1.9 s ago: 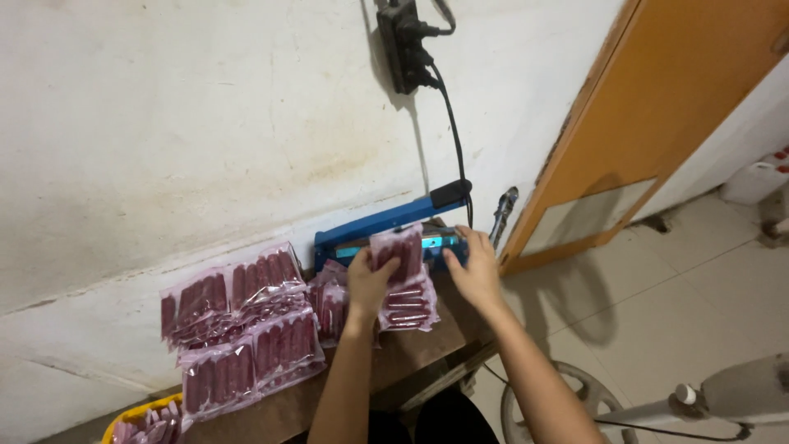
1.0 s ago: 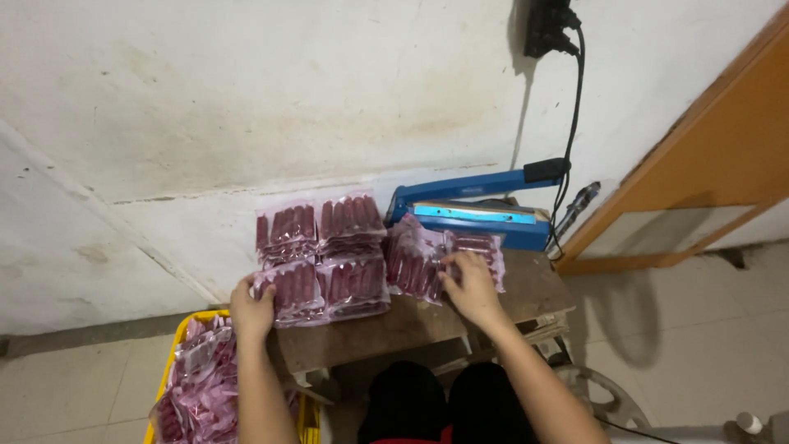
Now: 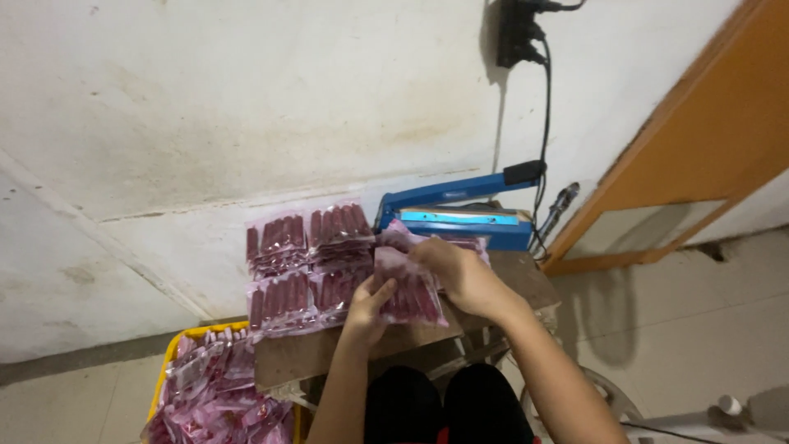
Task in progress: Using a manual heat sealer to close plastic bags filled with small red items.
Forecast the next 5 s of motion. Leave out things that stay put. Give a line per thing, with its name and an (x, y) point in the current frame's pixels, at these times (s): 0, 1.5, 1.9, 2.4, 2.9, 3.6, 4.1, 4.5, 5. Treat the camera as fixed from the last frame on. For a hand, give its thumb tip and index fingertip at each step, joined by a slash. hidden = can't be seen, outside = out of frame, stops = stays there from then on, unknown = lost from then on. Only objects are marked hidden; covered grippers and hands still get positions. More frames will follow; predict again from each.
plastic bag of red sticks: (409, 290) (458, 256) (458, 229) (457, 229) (454, 229) (453, 228) (449, 235) (450, 230) (453, 226)
left hand: (395, 280)/(393, 264) (433, 235)/(431, 237) (432, 205)/(428, 215) (428, 201)/(426, 213) (490, 282)/(478, 238) (484, 277)/(472, 237) (423, 224)/(418, 229) (430, 227)/(417, 220) (488, 272)/(479, 234)
right hand: (432, 267)/(416, 261) (492, 233)/(492, 241) (482, 208)/(487, 212) (482, 208)/(490, 209) (485, 208)/(498, 206) (502, 213)/(512, 201) (476, 224)/(476, 231) (478, 222)/(478, 229) (515, 190)/(508, 163)

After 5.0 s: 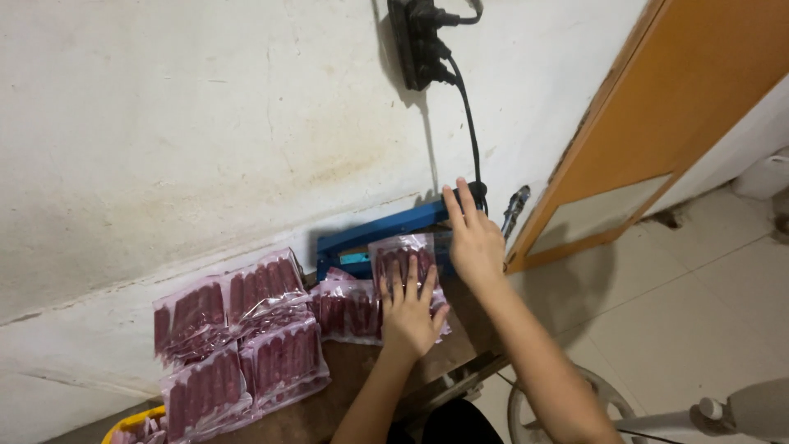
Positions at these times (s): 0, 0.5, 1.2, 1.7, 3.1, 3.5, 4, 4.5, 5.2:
plastic bag of red sticks: (403, 261) (404, 267) (404, 268) (403, 265) (401, 265) (406, 263) (402, 339) (361, 409) (276, 355)
left hand: (448, 309)/(433, 268) (447, 307)/(432, 266) (447, 305)/(432, 264) (446, 307)/(431, 267) (387, 266)/(377, 273) (410, 274)/(397, 260) (386, 355)/(369, 320) (324, 419)/(320, 415) (263, 363)/(253, 347)
right hand: (461, 220)/(448, 191) (466, 251)/(453, 218) (467, 252)/(452, 217) (475, 246)/(459, 210) (470, 243)/(454, 205) (459, 259)/(467, 232) (436, 305)/(437, 303) (383, 378)/(386, 381) (337, 286)/(338, 284)

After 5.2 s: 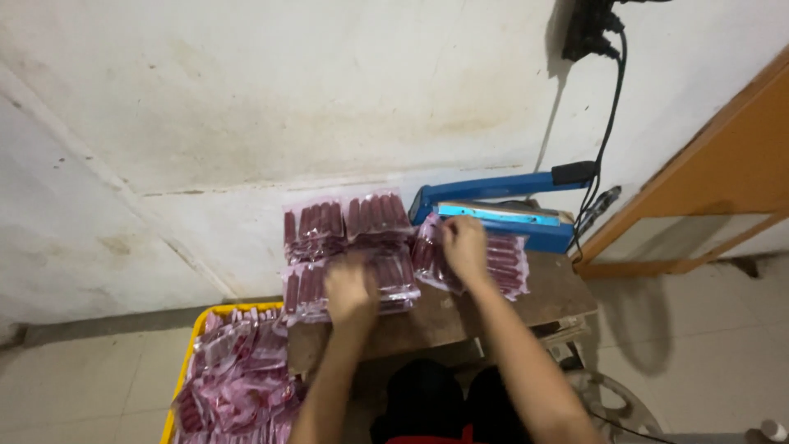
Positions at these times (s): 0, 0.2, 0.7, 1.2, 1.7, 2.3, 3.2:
plastic bag of red sticks: (433, 257) (433, 257) (437, 257) (436, 266) (506, 296) (509, 316) (503, 244)
left hand: (373, 275)/(366, 260) (393, 308)/(395, 282) (396, 306)/(389, 279) (432, 293)/(393, 256) (484, 305)/(470, 286) (488, 302)/(485, 299) (473, 222)/(468, 224)
right hand: (442, 229)/(443, 227) (457, 237)/(460, 232) (461, 235)/(458, 238) (469, 254)/(463, 254) (535, 291)/(526, 272) (539, 300)/(539, 299) (528, 227)/(529, 230)

